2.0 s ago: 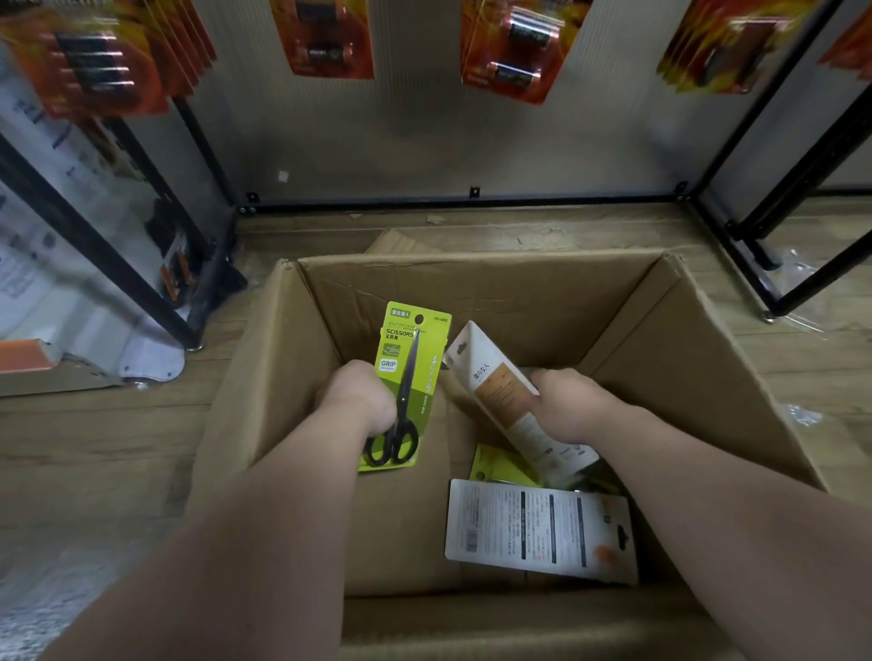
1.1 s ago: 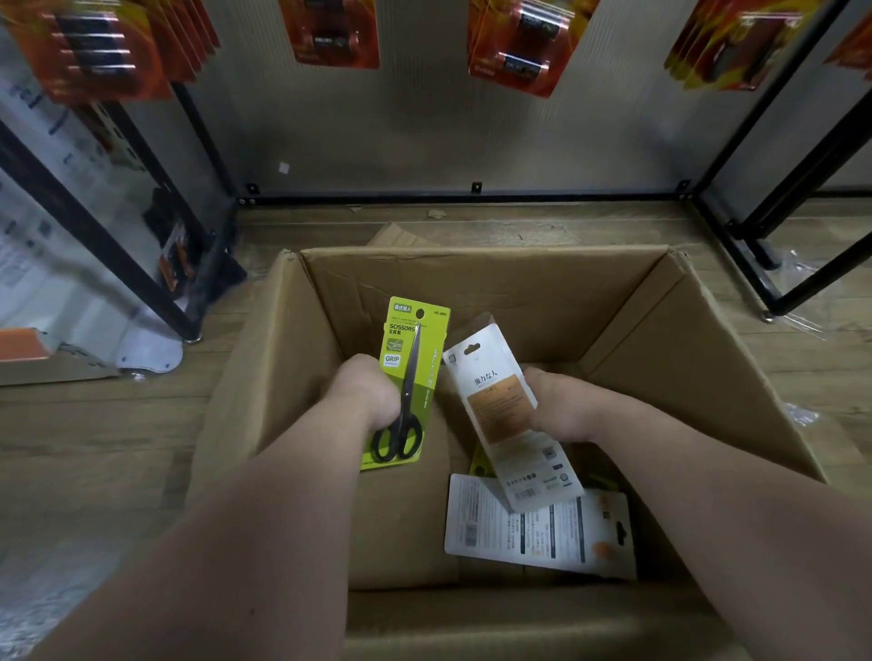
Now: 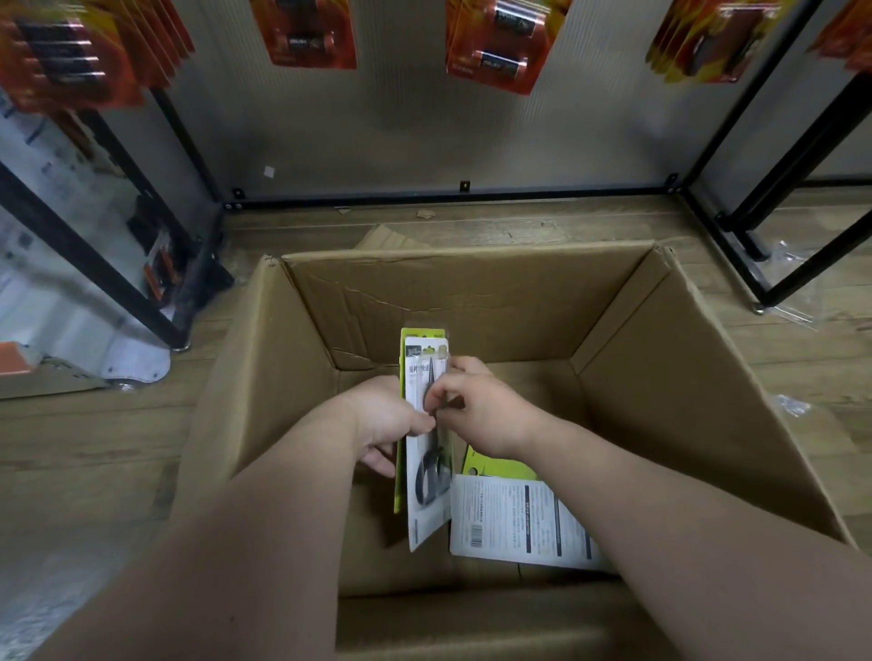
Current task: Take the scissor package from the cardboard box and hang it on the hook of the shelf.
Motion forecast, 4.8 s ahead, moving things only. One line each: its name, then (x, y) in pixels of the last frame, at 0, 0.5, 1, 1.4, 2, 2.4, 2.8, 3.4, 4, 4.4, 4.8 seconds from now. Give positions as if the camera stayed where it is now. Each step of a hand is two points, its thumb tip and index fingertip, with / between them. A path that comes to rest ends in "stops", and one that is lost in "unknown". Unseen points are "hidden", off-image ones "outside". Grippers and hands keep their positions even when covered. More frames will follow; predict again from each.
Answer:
green scissors package: (402, 409) (412, 342) (391, 458) (391, 458) (411, 347) (412, 342) (413, 336) (393, 343) (392, 336) (390, 330) (381, 333)
white scissors package: (429, 439) (435, 440) (443, 431) (438, 435) (447, 430) (442, 425) (437, 423) (412, 423) (409, 419) (404, 417) (399, 417)
white and orange scissors package: (534, 523) (534, 523) (534, 523) (534, 523) (534, 523) (534, 523) (534, 523) (531, 525) (543, 458) (494, 460) (483, 440)
left hand: (430, 427)/(434, 406) (427, 423)/(436, 409) (428, 417)/(429, 413) (425, 425)/(429, 413) (432, 423)/(441, 404) (420, 428)/(438, 409) (419, 424)/(441, 404) (390, 424)/(418, 407) (387, 414)/(411, 405) (386, 410)/(409, 401) (378, 411)/(401, 403)
right hand: (436, 415)/(426, 414) (453, 385)/(466, 370) (459, 362)/(460, 370) (458, 377)/(450, 373) (455, 365)/(451, 368) (453, 368)/(446, 371) (449, 374)/(454, 374) (528, 512)/(525, 485) (524, 412)/(530, 393) (530, 411)/(494, 419) (500, 423)/(508, 408)

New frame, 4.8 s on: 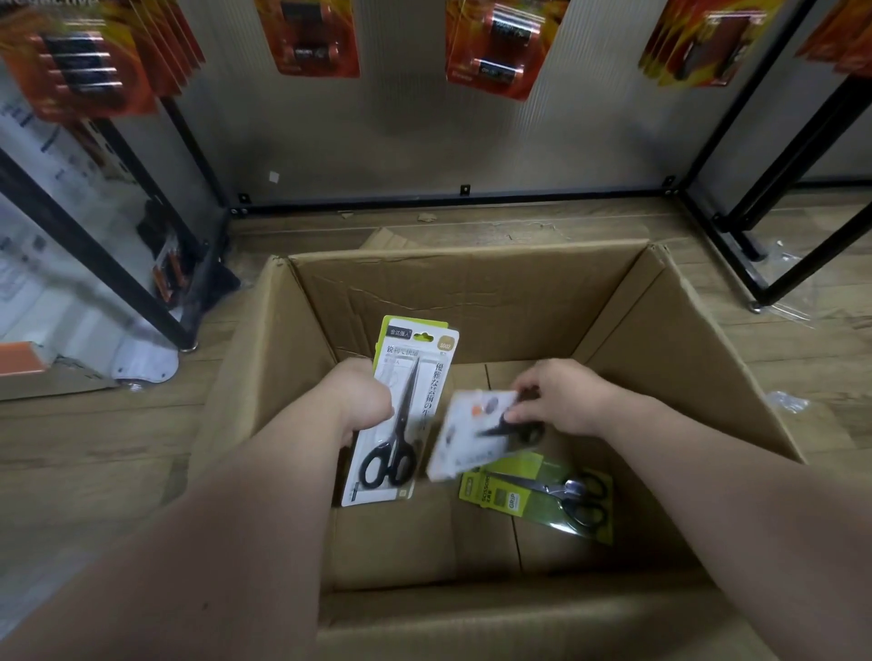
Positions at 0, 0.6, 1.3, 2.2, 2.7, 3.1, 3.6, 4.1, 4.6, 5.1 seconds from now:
white scissors package: (402, 412) (407, 428) (397, 370) (391, 356) (389, 346) (396, 311) (398, 308) hidden hidden hidden
white and orange scissors package: (484, 431) (459, 405) (429, 409) (419, 409) (427, 394) (422, 339) (434, 271) (449, 261) (445, 218) outside
green scissors package: (538, 493) (538, 493) (538, 493) (547, 531) (511, 396) (469, 376) (450, 384) (451, 370) (449, 337) (376, 130)
left hand: (382, 406)/(404, 398) (418, 418)/(434, 392) (420, 412)/(429, 396) (411, 412)/(421, 398) (424, 389)/(430, 375) (451, 365)/(453, 347) (453, 373)/(452, 352) (447, 356)/(444, 334) (440, 317)/(427, 301) (366, 127)/(361, 100)
right hand: (501, 418)/(508, 404) (473, 396)/(473, 405) (501, 443)/(511, 436) (537, 495)/(528, 492) (530, 395)/(520, 393) (480, 351)/(473, 344) (463, 354)/(465, 328) (460, 342)/(461, 318) (464, 306)/(461, 284) (466, 57)/(474, 109)

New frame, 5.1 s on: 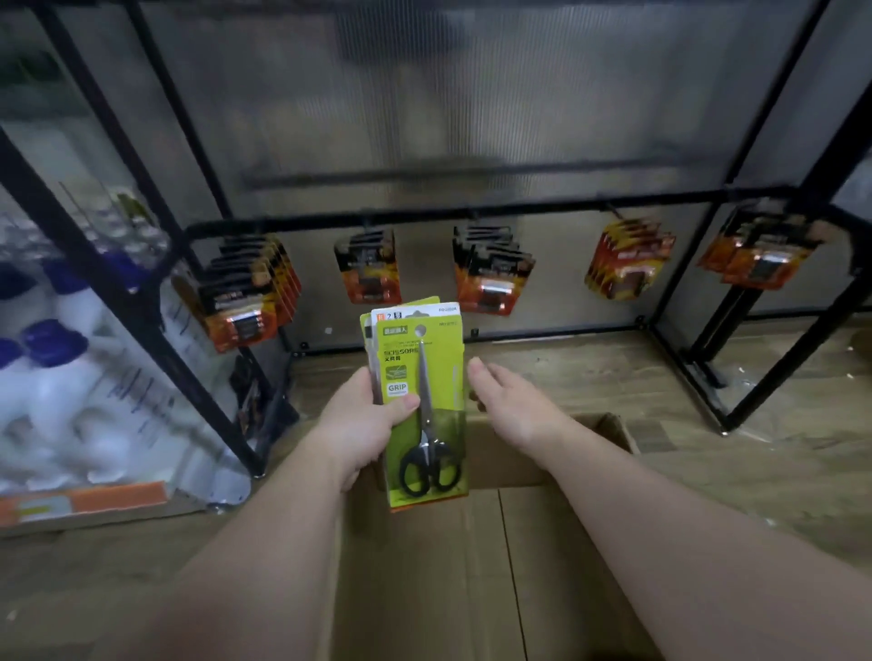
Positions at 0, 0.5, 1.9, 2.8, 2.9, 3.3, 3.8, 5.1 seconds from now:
white and orange scissors package: (413, 311) outside hidden hidden hidden hidden outside hidden
green scissors package: (422, 409) hidden hidden hidden hidden outside outside hidden
right hand: (466, 359)/(472, 359) outside unknown

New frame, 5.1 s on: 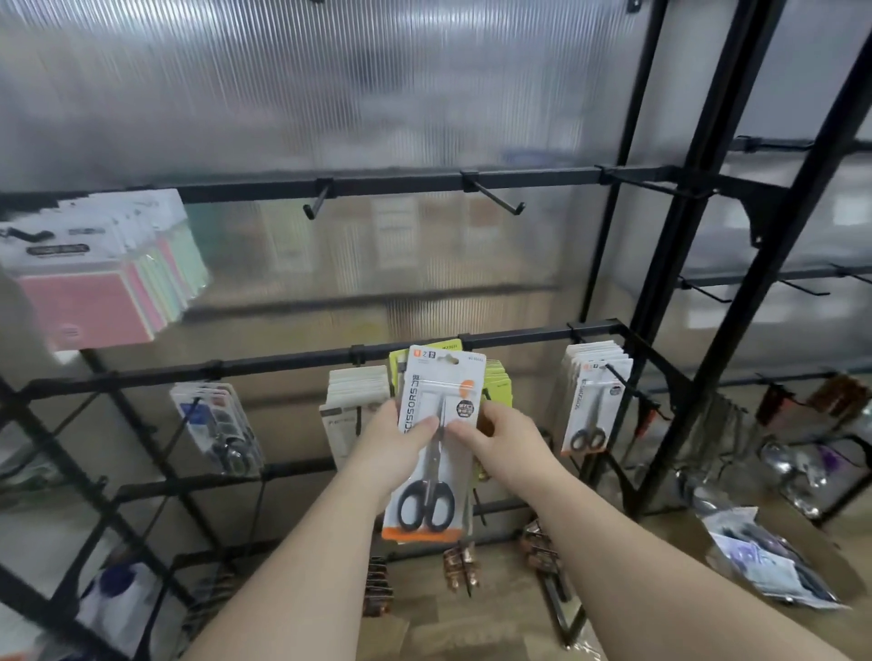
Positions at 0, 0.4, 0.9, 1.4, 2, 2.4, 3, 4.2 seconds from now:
green scissors package: (398, 363) (457, 353) (512, 341) (509, 343) (554, 336) (562, 344) (483, 377) (239, 475)
white scissors package: hidden (450, 450) (509, 432) (506, 430) (552, 421) (561, 432) (517, 447) (363, 507)
white and orange scissors package: (435, 443) (504, 446) (648, 462) (627, 452) (590, 419) (602, 408) stops
left hand: (434, 413)/(431, 401) (469, 403)/(475, 402) (502, 390)/(508, 388) (502, 388)/(507, 383) (543, 382)/(553, 378) (558, 390)/(563, 391) (491, 399)/(500, 401) (212, 463)/(230, 447)
right hand: (450, 418)/(458, 428) (523, 417)/(532, 429) (663, 442)/(676, 454) (639, 429)/(642, 441) (610, 404)/(612, 414) (616, 397)/(613, 431) (530, 418)/(525, 403) (359, 478)/(369, 491)

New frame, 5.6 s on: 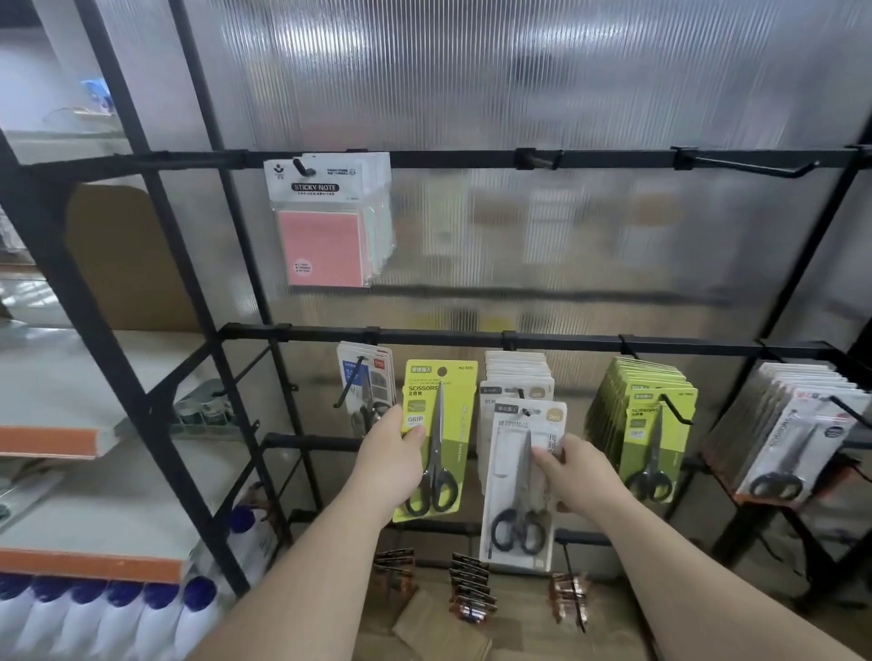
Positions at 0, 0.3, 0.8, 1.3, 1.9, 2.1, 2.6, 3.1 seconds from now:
green scissors package: (436, 439) (436, 437) (444, 437) (549, 442) (698, 495) (687, 494) (663, 471) (647, 448)
white scissors package: (523, 481) (520, 473) (497, 421) stops
left hand: (418, 423)/(426, 405) (417, 422)/(424, 403) (427, 421)/(440, 413) (539, 420)/(552, 415) (610, 448)/(617, 453) (603, 447)/(609, 452) (600, 444)/(594, 442) (601, 459)/(591, 448)
right hand: (532, 445)/(544, 464) (528, 423)/(539, 452) (516, 467)/(522, 483) (569, 437)/(563, 434) (715, 487)/(720, 496) (702, 485)/(708, 494) (678, 461)/(684, 471) (661, 429)/(663, 448)

